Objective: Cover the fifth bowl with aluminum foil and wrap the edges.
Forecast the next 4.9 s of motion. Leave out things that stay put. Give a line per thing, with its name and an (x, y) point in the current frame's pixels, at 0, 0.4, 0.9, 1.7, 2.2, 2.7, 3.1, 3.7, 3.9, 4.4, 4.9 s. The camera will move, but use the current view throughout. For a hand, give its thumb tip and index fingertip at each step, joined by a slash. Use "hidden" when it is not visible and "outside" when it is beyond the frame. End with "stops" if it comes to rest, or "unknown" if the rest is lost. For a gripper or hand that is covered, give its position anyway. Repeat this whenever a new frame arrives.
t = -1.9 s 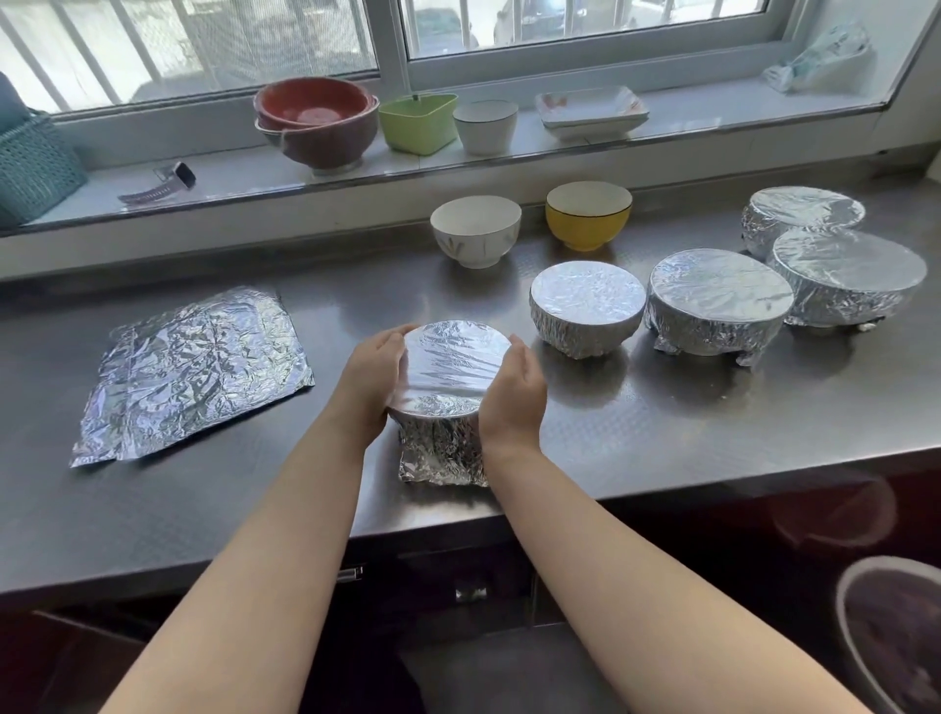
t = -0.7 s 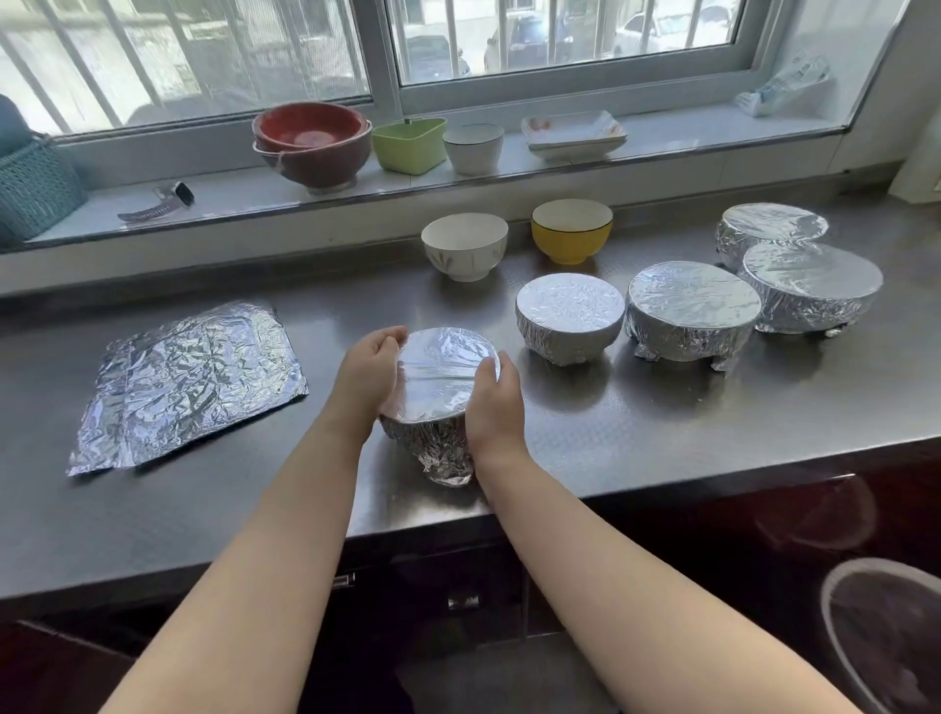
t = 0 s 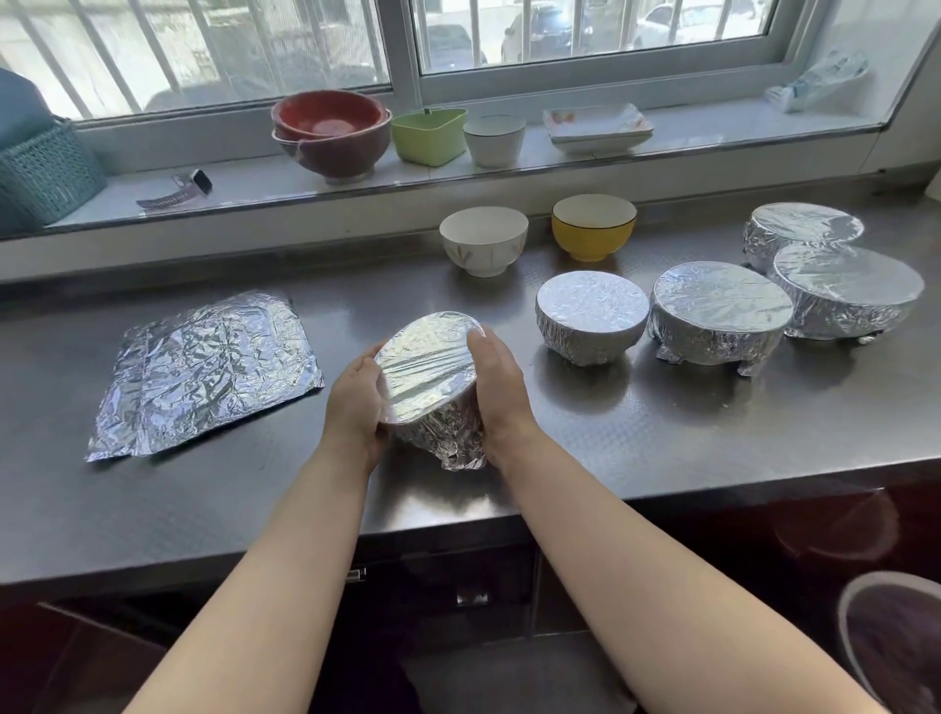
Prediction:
foil-covered bowl: (432, 383) (436, 382) (444, 380) (455, 380) (455, 379) (438, 374) (434, 372) (467, 377) stops
left hand: (380, 364)/(399, 354) (382, 362)/(396, 345) (387, 372)/(410, 346) (403, 338)/(420, 323) (400, 354)/(419, 336) (384, 366)/(397, 348) (382, 372)/(390, 353) (410, 355)/(391, 335) (434, 323)/(438, 313) (416, 352)/(428, 330) (423, 355)/(445, 331)
right hand: (465, 330)/(443, 335) (461, 332)/(439, 351) (509, 307)/(503, 312) (517, 339)/(510, 325) (503, 336)/(474, 345) (466, 318)/(446, 342) (511, 311)/(447, 331) (518, 301)/(510, 309) (516, 328)/(499, 323) (518, 337)/(488, 353) (520, 318)/(492, 348)

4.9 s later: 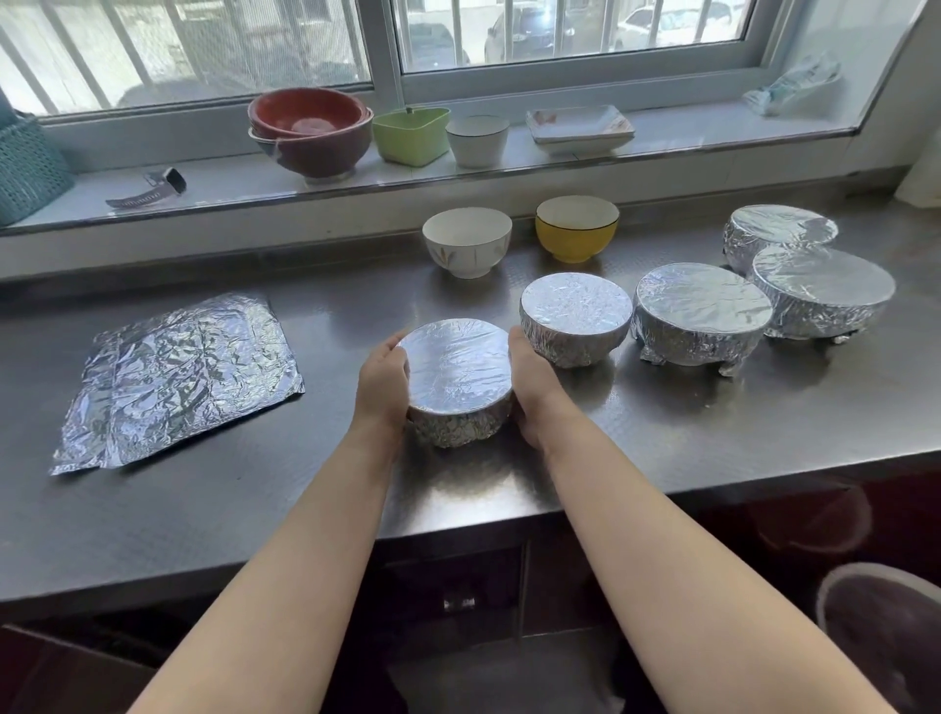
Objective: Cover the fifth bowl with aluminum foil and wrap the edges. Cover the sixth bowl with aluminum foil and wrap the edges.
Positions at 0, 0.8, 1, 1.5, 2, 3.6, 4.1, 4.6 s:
foil-covered bowl: (459, 380) (462, 388) (455, 389) (459, 388) (464, 382) (469, 334) stops
white patterned bowl: (466, 241) (466, 241) (466, 241) (466, 241) (466, 241) (466, 241) (467, 236) (437, 239)
yellow bowl: (576, 228) (576, 228) (576, 228) (576, 228) (576, 228) (576, 228) (577, 218) (559, 218)
left hand: (406, 360)/(428, 334) (399, 339)/(395, 324) (409, 341)/(428, 329) (406, 360)/(423, 366) (492, 455)/(391, 340) (421, 233)/(399, 238) (446, 238)/(450, 255) (416, 255)/(419, 252)
right hand: (505, 321)/(477, 350) (536, 324)/(511, 336) (513, 338)/(486, 346) (515, 341)/(490, 342) (530, 331)/(500, 357) (535, 226)/(530, 236) (553, 220)/(561, 232) (548, 224)/(562, 231)

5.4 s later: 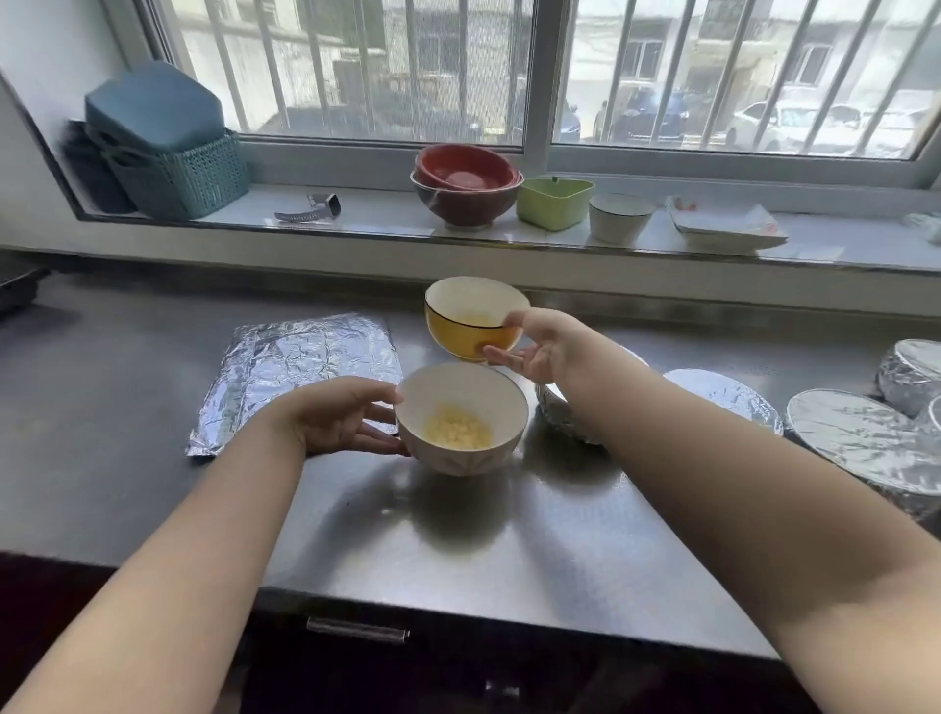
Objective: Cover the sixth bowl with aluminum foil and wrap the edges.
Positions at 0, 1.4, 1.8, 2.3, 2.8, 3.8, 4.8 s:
foil-covered bowl: (566, 408) (595, 382) (596, 362) (618, 355) stops
white patterned bowl: (462, 418) (523, 478) (543, 470) (572, 461) (627, 472) (653, 506) (653, 506)
yellow bowl: (475, 317) (477, 377) stops
aluminum foil sheet: (309, 364) (309, 364) (309, 364) (309, 364) (309, 364) (309, 382) (558, 349)
left hand: (407, 409)/(417, 411) (452, 451)/(471, 441) (466, 446)/(482, 434) (488, 437)/(502, 435) (531, 435)/(543, 431) (398, 408)/(388, 418) (622, 422)/(626, 418)
right hand: (499, 329)/(508, 330) (576, 435)/(574, 454) (567, 419)/(555, 415) (614, 413)/(587, 427) (658, 400)/(643, 391) (610, 414)/(603, 391) (656, 395)/(679, 329)

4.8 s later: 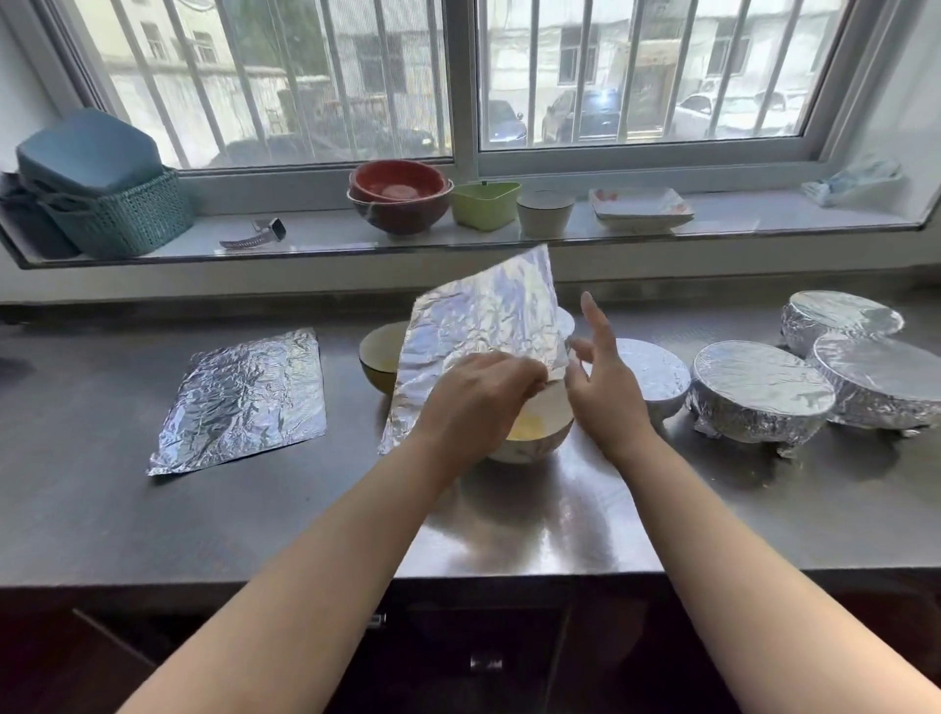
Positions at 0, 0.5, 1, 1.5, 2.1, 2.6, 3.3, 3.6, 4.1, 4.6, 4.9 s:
aluminum foil sheet: (473, 327) (503, 359) (531, 370) (524, 387) (504, 401) (515, 393) (509, 426) (511, 427) (511, 427) (511, 434) (514, 437)
left hand: (533, 382)/(537, 379) (534, 422)/(531, 400) (429, 406)/(431, 404) (383, 436)/(391, 421) (418, 352)/(447, 318) (506, 386)/(499, 357) (498, 411)/(494, 373) (502, 404)/(500, 369) (504, 410)/(500, 373) (493, 403)/(487, 371) (504, 401)/(497, 370)
right hand: (571, 359)/(582, 299) (577, 382)/(556, 372) (570, 423)/(548, 408) (546, 443)/(519, 415) (550, 357)/(546, 333) (522, 388)/(533, 356) (516, 410)/(521, 373) (516, 405)/(508, 371) (517, 412)/(513, 378) (524, 398)/(523, 375) (527, 393)/(525, 378)

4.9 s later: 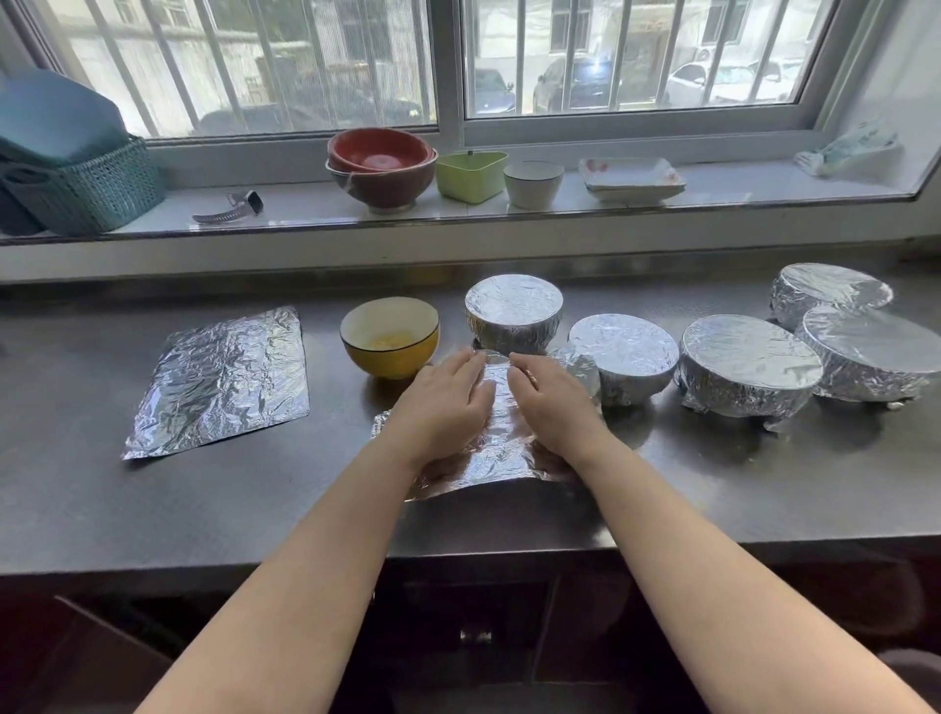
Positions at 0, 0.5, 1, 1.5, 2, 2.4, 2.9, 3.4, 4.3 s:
left hand: (489, 379)/(483, 347) (499, 439)/(486, 367) (487, 476)/(488, 384) (485, 477)/(454, 345) (466, 474)/(437, 348) (458, 484)/(427, 367) (474, 479)/(444, 385) (441, 359)/(424, 336) (492, 377)/(489, 350)
right hand: (512, 370)/(511, 355) (478, 387)/(498, 356) (506, 473)/(481, 359) (510, 486)/(538, 347) (507, 481)/(540, 364) (508, 484)/(534, 365) (516, 489)/(547, 374) (542, 394)/(560, 340) (518, 360)/(523, 388)

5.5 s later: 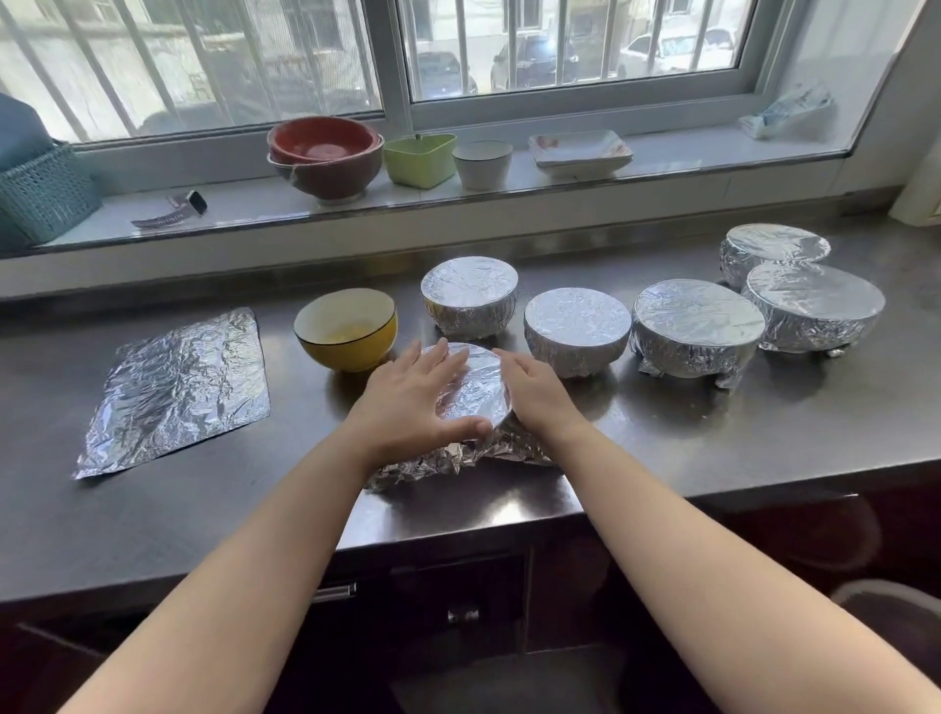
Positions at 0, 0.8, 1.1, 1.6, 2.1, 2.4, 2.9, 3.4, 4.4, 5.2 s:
white patterned bowl: (470, 400) (470, 400) (470, 400) (470, 400) (470, 400) (465, 402) (454, 395) (455, 391) (449, 404) (443, 405)
aluminum foil sheet: (473, 395) (478, 396) (472, 395) (476, 395) (474, 396) (473, 396) (458, 391) (458, 386) (459, 392) (452, 396)
left hand: (491, 422)/(468, 345) (494, 444)/(473, 357) (494, 441)/(474, 358) (496, 441)/(475, 358) (494, 441)/(475, 356) (495, 440)/(473, 354) (477, 433)/(456, 347) (479, 428)/(452, 343) (488, 399)/(452, 323) (432, 351)/(438, 337)
right hand: (504, 359)/(482, 376) (517, 348)/(498, 353) (502, 374)/(505, 346) (542, 356)/(531, 382) (500, 378)/(485, 391) (503, 355)/(479, 393) (472, 342)/(463, 408) (480, 315)/(490, 371) (521, 344)/(520, 336) (470, 393)/(526, 366)

